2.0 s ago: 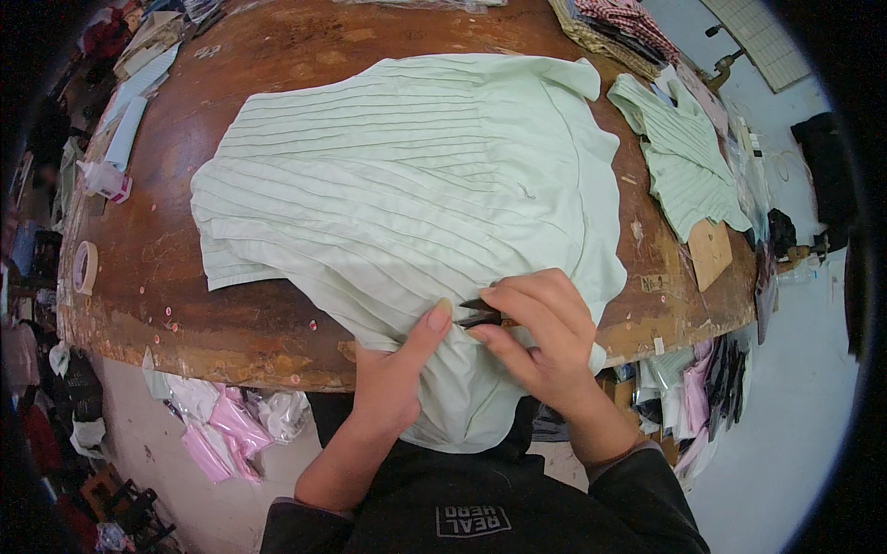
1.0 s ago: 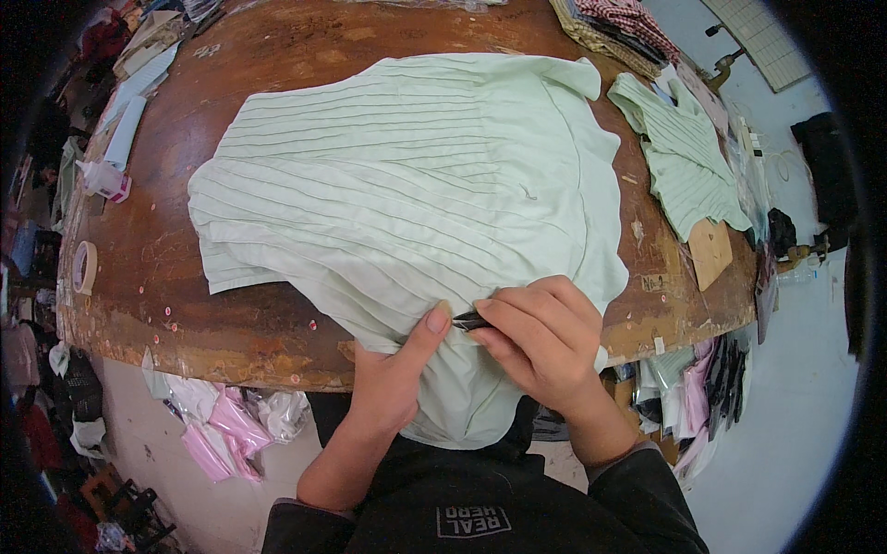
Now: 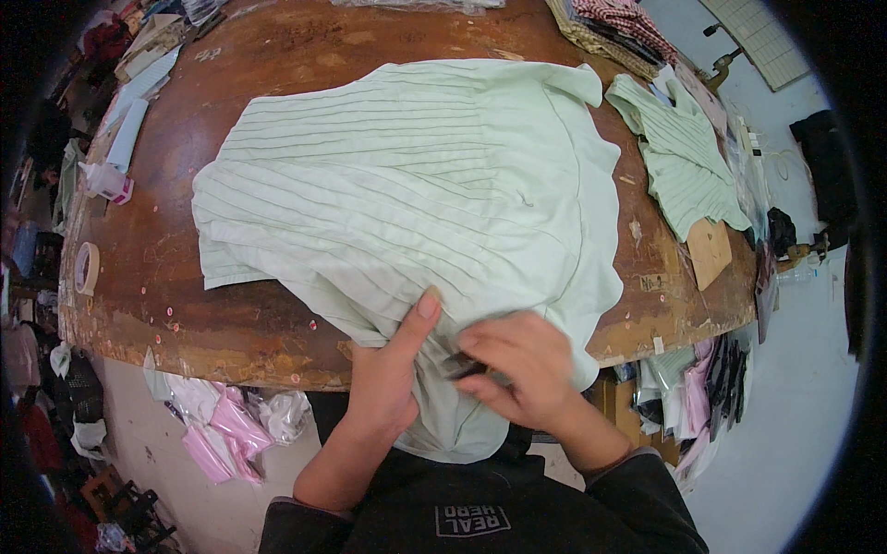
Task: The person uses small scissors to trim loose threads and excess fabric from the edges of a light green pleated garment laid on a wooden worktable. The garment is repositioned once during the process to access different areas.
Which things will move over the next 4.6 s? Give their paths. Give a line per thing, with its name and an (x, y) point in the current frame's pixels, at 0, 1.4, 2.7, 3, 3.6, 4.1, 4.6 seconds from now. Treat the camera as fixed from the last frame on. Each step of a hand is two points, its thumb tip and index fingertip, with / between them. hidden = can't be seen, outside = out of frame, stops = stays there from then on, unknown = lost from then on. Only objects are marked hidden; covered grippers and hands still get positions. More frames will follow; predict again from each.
small black thread scissors: (468, 366) (473, 318) (488, 351) (482, 346) (483, 346) (466, 376) (478, 383)
left hand: (433, 298)/(405, 263) (439, 308)/(410, 268) (442, 310)/(410, 273) (445, 313)/(411, 274) (446, 313)/(416, 274) (432, 313)/(411, 277) (432, 301)/(405, 267)
right hand: (457, 377)/(468, 341) (473, 330)/(481, 302) (484, 334)/(466, 338) (479, 331)/(466, 337) (476, 335)/(465, 336) (454, 385)/(467, 345) (460, 392)/(474, 352)

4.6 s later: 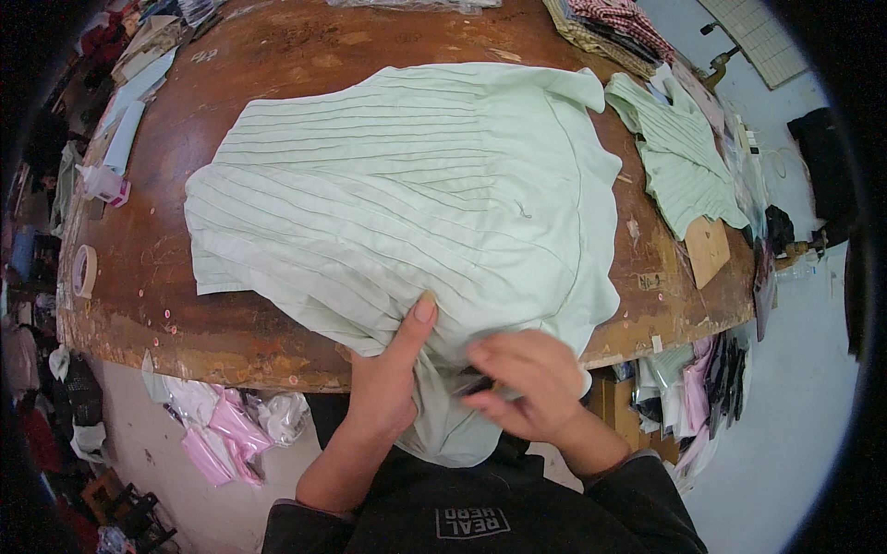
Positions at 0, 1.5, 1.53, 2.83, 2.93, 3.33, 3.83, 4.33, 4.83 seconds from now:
small black thread scissors: (477, 384) (479, 333) (478, 333) (508, 367) (490, 364) (490, 358) (492, 355) (486, 350) (479, 361)
right hand: (459, 393)/(472, 353) (480, 345)/(489, 316) (479, 344)/(489, 316) (497, 364)/(487, 339) (492, 364)/(475, 346) (489, 346)/(471, 345) (486, 339)/(471, 343) (481, 342)/(470, 342) (464, 370)/(463, 324)

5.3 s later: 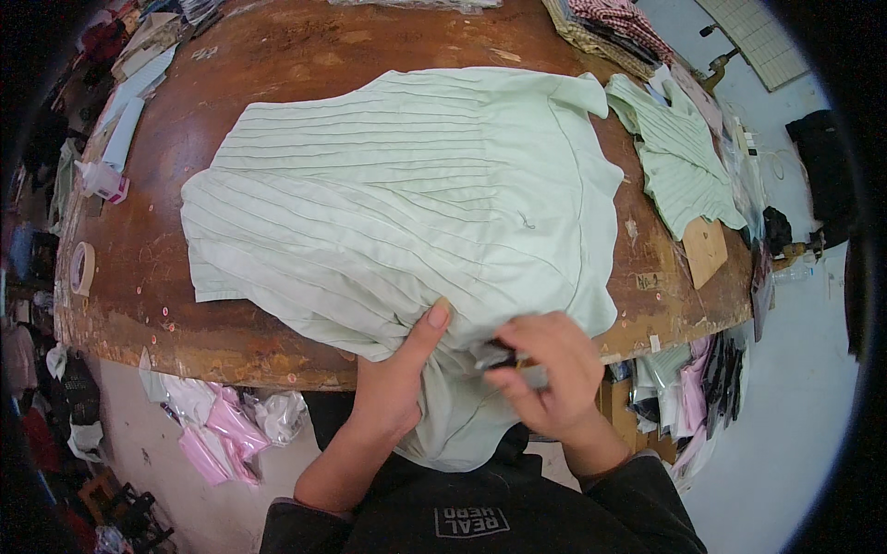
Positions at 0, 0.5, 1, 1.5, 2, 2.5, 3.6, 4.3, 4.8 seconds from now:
small black thread scissors: (502, 356) (495, 319) (489, 321) (489, 326) (485, 325) (500, 355) (499, 349) (506, 359) (465, 376)
left hand: (444, 308)/(416, 272) (445, 315)/(425, 278) (449, 317)/(429, 281) (452, 317)/(434, 283) (455, 321)/(433, 285) (455, 322)/(433, 287) (465, 327)/(453, 306) (462, 326)/(449, 304) (458, 315)/(438, 285)
right hand: (481, 368)/(495, 326) (486, 333)/(497, 302) (485, 332)/(493, 305) (484, 337)/(495, 310) (486, 337)/(492, 312) (501, 355)/(482, 342) (499, 339)/(484, 342) (499, 364)/(491, 336) (462, 388)/(456, 349)

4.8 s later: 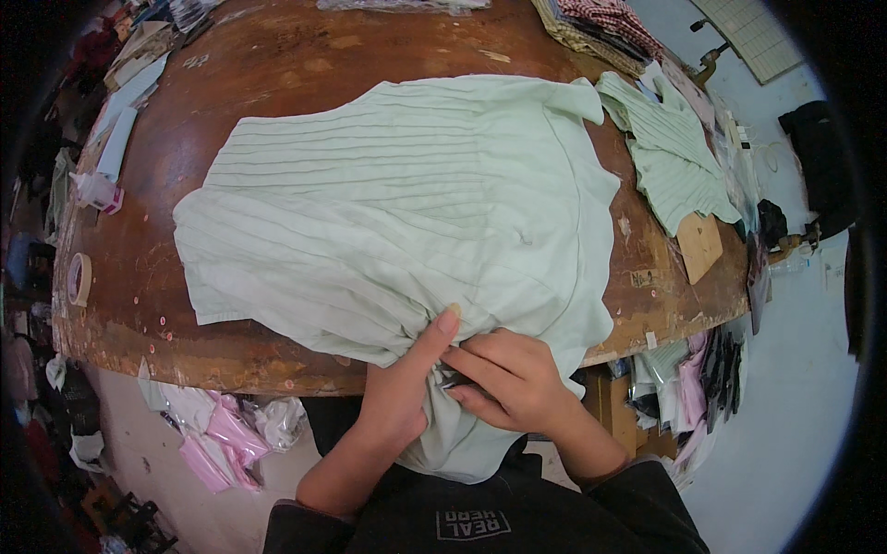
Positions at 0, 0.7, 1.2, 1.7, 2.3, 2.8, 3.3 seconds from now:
small black thread scissors: (459, 378) (491, 321) (476, 327) (478, 328) (515, 347) (499, 354) (497, 354)
right hand: (457, 391)/(449, 352) (487, 338)/(494, 302) (480, 337)/(485, 310) (481, 339)/(485, 312) (499, 361)/(495, 333) (493, 341)/(474, 336) (490, 337)/(474, 340)

